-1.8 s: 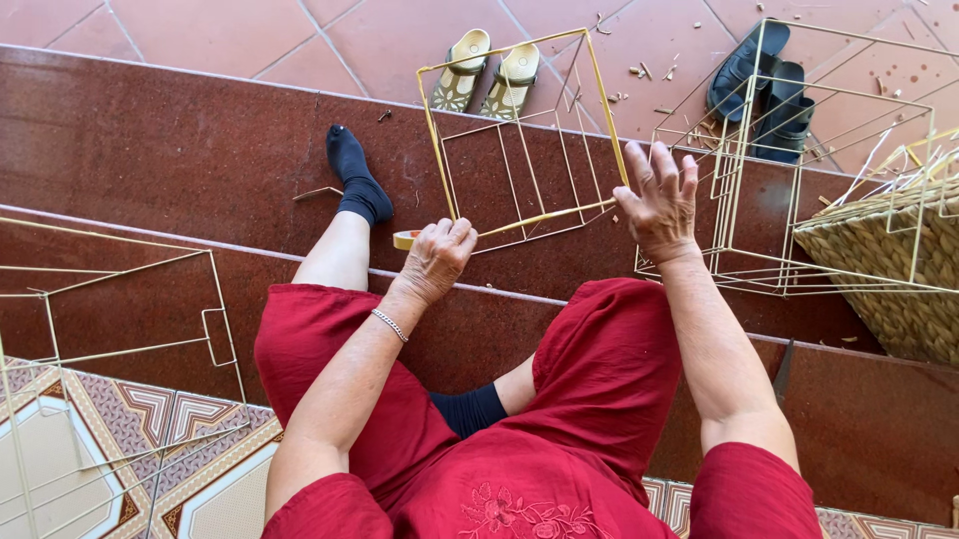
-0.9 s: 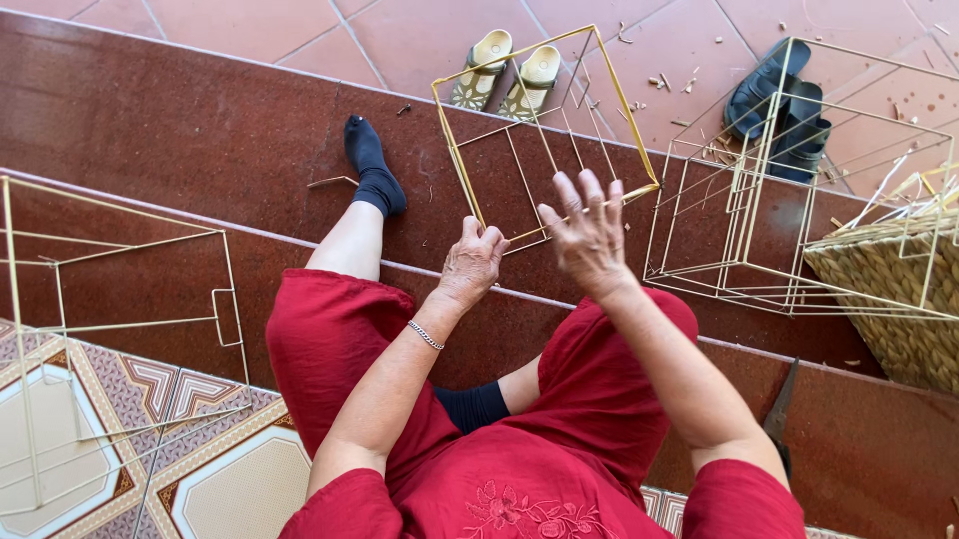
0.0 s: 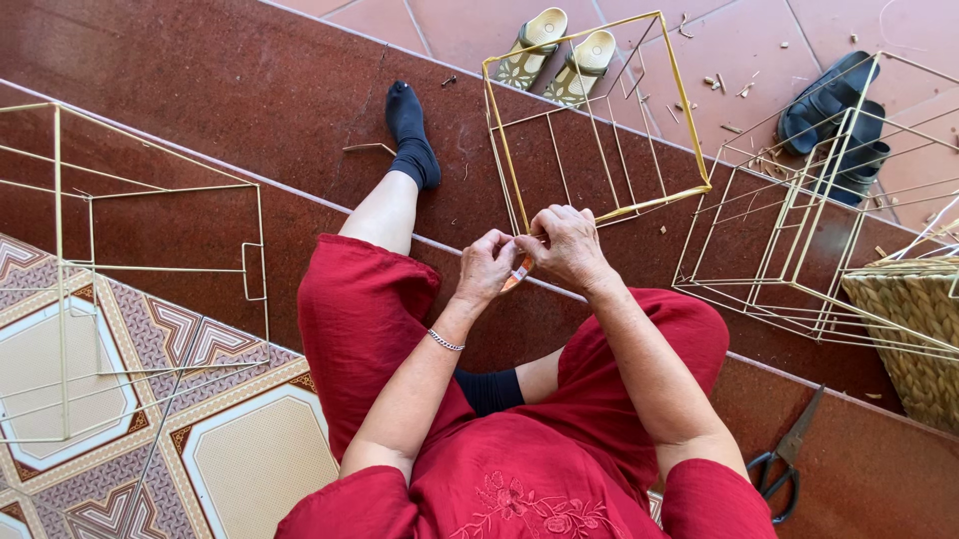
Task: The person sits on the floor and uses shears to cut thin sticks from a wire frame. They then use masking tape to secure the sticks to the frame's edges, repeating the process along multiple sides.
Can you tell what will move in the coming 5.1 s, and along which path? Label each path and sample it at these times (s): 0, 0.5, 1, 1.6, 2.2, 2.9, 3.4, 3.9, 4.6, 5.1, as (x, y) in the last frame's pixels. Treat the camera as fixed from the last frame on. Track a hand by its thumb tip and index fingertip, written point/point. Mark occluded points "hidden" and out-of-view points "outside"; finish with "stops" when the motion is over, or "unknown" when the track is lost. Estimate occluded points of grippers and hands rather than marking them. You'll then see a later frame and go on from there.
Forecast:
small gold wire basket frame: (593, 127) (617, 106) (617, 128) (630, 140) (635, 139) (640, 139) (620, 127) (619, 124) stops
roll of yellow masking tape: (518, 271) (570, 204) (632, 231) (571, 215) (496, 195) (467, 183) (472, 178) (476, 198) (492, 225) (491, 237)
left hand: (517, 240)/(513, 242) (544, 223)/(551, 221) (614, 223)/(622, 220) (580, 197)/(569, 210) (526, 191)/(498, 178) (533, 204)/(524, 196) (531, 201)/(526, 206) (542, 208)/(541, 210) (559, 228)/(547, 226) (552, 236)/(549, 231)
right hand: (522, 242)/(539, 239) (613, 156)/(615, 167) (680, 218)/(683, 227) (683, 233)/(683, 242) (685, 234)/(688, 240) (675, 223)/(687, 221) (666, 214)/(661, 209) (683, 219)/(694, 204) (582, 218)/(570, 225) (568, 225)/(562, 230)

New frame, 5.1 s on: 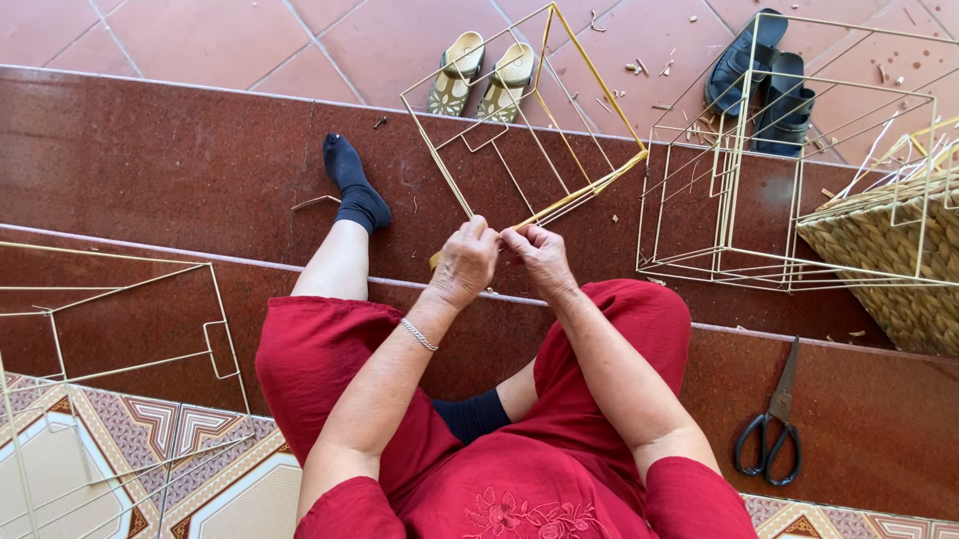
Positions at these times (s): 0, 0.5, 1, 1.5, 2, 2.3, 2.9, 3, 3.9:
roll of yellow masking tape: (436, 260) (442, 266) (499, 255) (512, 266) (537, 245) (548, 233) (473, 231) (473, 231) (397, 214)
left hand: (495, 246)/(491, 242) (500, 248)/(495, 246) (510, 260)/(498, 214) (519, 291)/(519, 289) (558, 272)/(534, 269) (561, 248)/(538, 245) (489, 232)/(490, 232) (489, 231)/(488, 229) (422, 216)/(399, 213)
right hand: (511, 231)/(506, 237) (511, 233)/(507, 240) (508, 234)/(500, 236) (541, 217)/(532, 226) (574, 206)/(568, 219) (577, 227)/(573, 217) (585, 223)/(583, 217) (585, 223)/(583, 217) (597, 221)/(596, 215)

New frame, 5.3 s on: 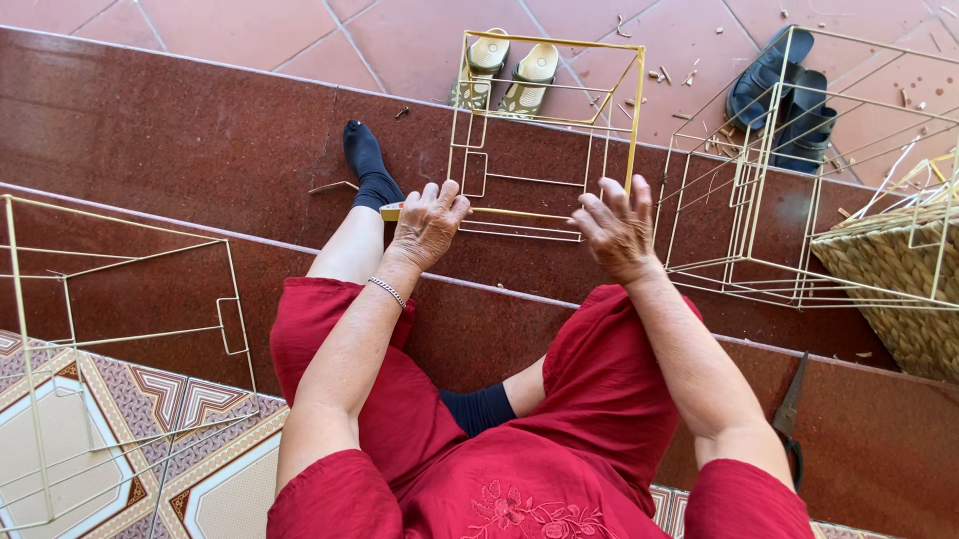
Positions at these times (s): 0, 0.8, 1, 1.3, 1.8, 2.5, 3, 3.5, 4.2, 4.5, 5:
small gold wire basket frame: (547, 135) (548, 133) (551, 133) (547, 132) (547, 134) (542, 123) (539, 122) (559, 132) (565, 132) stops
roll of yellow masking tape: (396, 213) (420, 221) (414, 232) (452, 225) (441, 251) (480, 226) (575, 220) (581, 225) (452, 226) (439, 212) (432, 210)
left hand: (464, 210)/(458, 205) (464, 214)/(467, 204) (463, 217)/(473, 210) (459, 230)/(448, 198) (435, 223)/(431, 226) (460, 218)/(468, 243) (550, 222)/(560, 224) (579, 219)/(572, 222) (472, 211)/(453, 216) (468, 215)/(443, 212) (471, 210)/(449, 200)
right hand: (572, 220)/(582, 215) (566, 227)/(576, 197) (491, 228)/(489, 210) (466, 214)/(472, 211) (462, 222)/(472, 225) (503, 178)/(509, 190) (637, 188)/(636, 193) (641, 205)/(636, 214) (646, 203)/(642, 211) stops

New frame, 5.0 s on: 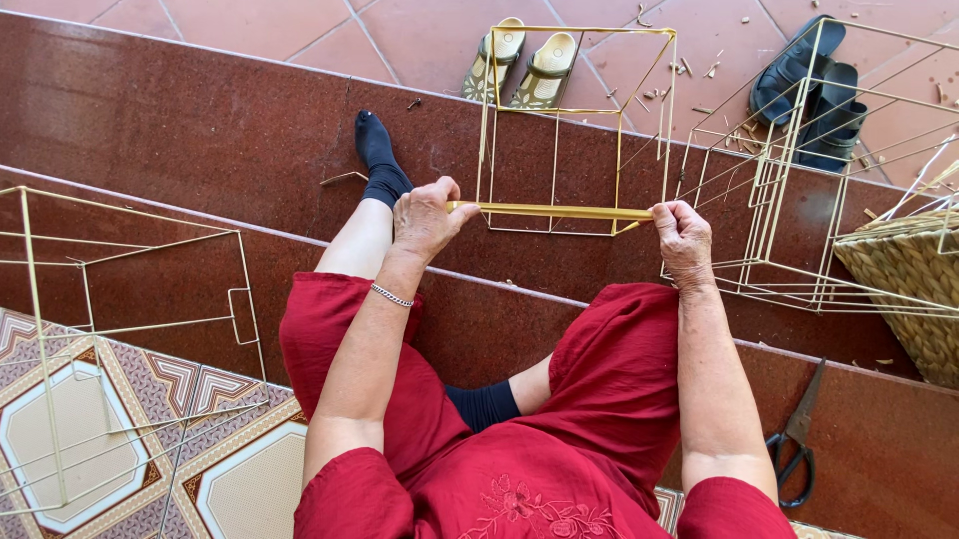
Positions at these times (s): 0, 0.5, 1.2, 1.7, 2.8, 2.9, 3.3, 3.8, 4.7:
small gold wire basket frame: (577, 130) (572, 133) (570, 130) (570, 123) (565, 123) (565, 122) (540, 102) (567, 126) (578, 126)
roll of yellow masking tape: (437, 210) (423, 229) (429, 211) (442, 239) (495, 257) (499, 256) (545, 190) (605, 221) (472, 213)
left hand: (476, 210)/(455, 200) (497, 219)/(483, 213) (492, 210)/(494, 206) (512, 223)/(506, 222) (489, 230)/(492, 239) (496, 231)/(497, 240) (515, 207)/(524, 206) (585, 213)/(589, 217) (479, 204)/(469, 208)
right hand: (657, 207)/(652, 214) (654, 192)/(663, 196) (658, 205)/(656, 198) (668, 182)/(664, 179) (495, 221)/(509, 222) (494, 217)/(508, 220) (598, 145)/(602, 153) (643, 207)/(648, 208) (645, 216)/(651, 224)

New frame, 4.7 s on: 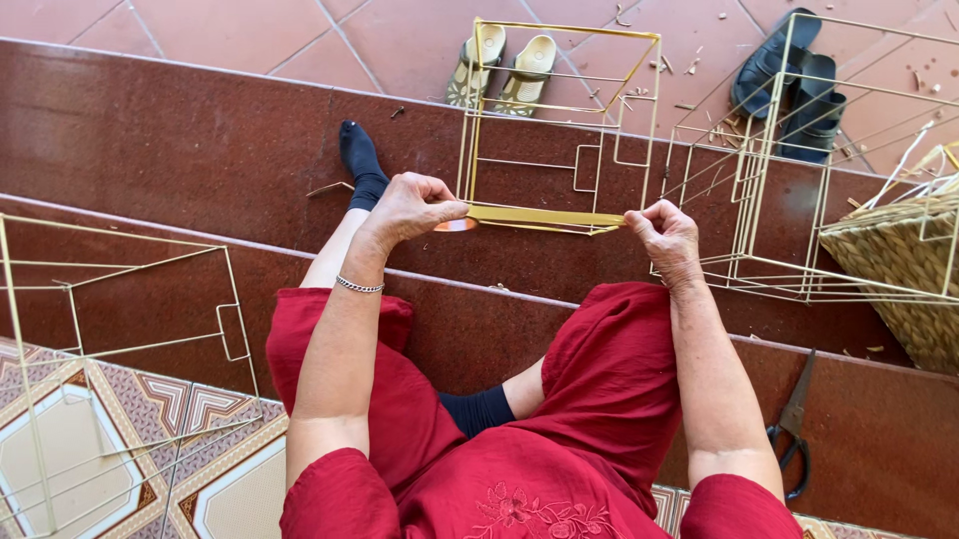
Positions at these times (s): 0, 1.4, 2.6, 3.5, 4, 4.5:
small gold wire basket frame: (557, 127) (559, 127) (540, 124) (533, 122) (529, 119) (524, 116)
roll of yellow masking tape: (454, 219) (405, 210) (443, 253) (450, 263) (478, 250) (492, 262)
left hand: (461, 209)/(451, 214) (476, 209)/(463, 205) (513, 235)/(501, 239) (512, 234)/(503, 236) (478, 251)/(465, 234) (486, 242)/(482, 258)
right hand: (628, 214)/(635, 221) (589, 213)/(597, 205) (634, 166)/(623, 171) (571, 191)/(563, 208) (494, 233)/(499, 226) (484, 227)/(498, 228)

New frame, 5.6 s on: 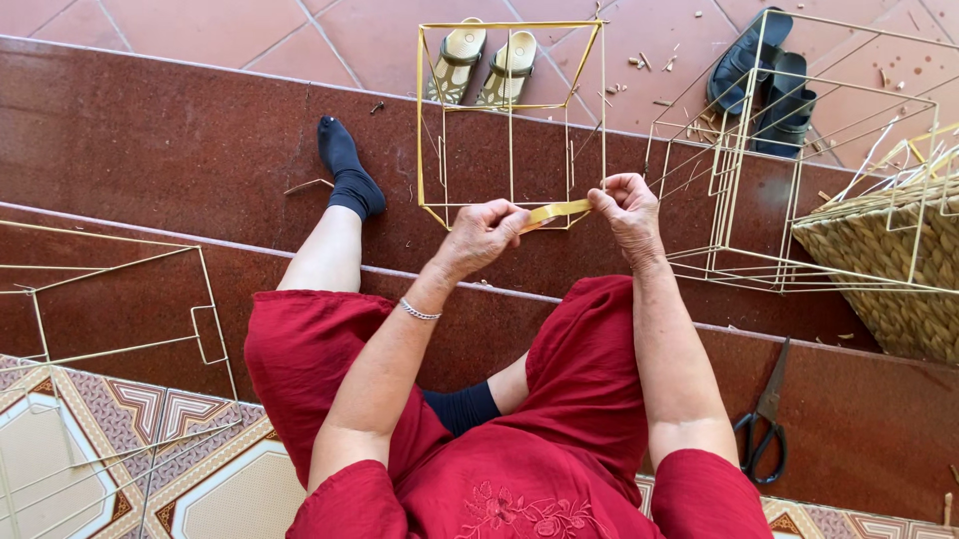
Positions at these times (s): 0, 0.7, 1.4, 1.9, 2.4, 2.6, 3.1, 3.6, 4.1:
roll of yellow masking tape: (536, 219) (397, 215) (371, 213) (405, 235) (410, 235) (432, 244) (486, 268) hidden hidden
left hand: (524, 219)/(525, 224) (421, 215)/(399, 216) (427, 200)/(428, 195) (474, 223)/(467, 226) (477, 220)/(474, 220) (485, 233)/(479, 226) (510, 234)/(506, 229) (503, 238)/(495, 236) (505, 236)/(494, 238)
right hand: (594, 195)/(605, 188) (597, 194)/(611, 182) (595, 191)/(618, 186) (616, 175)/(633, 175) (603, 167)/(595, 167) (596, 172)/(589, 173) (563, 187)/(566, 177) (520, 216)/(568, 200) (530, 229)/(529, 221)

